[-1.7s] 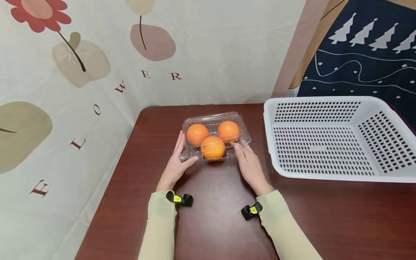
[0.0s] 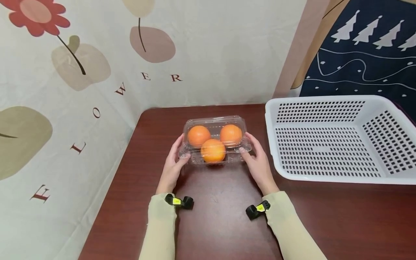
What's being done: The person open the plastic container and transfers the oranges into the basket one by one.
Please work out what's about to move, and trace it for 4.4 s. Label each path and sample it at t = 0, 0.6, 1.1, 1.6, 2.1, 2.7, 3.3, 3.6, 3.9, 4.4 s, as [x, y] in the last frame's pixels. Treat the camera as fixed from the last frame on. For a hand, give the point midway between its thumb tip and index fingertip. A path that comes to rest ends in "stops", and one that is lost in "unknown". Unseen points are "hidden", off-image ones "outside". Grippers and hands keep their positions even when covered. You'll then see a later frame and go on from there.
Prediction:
clear plastic clamshell container: [214, 140] [214, 143] [214, 145] [214, 149] stops
left hand: [180, 145] [179, 145] [177, 144] [176, 144] [175, 143] stops
right hand: [238, 141] [238, 141] [238, 141] [238, 141] [239, 139] [237, 135] stops

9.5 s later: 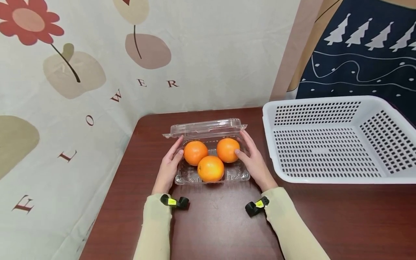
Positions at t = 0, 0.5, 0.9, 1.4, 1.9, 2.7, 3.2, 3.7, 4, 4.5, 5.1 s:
clear plastic clamshell container: [211, 152] [210, 150] [210, 149] [210, 148] [210, 148] [210, 146] stops

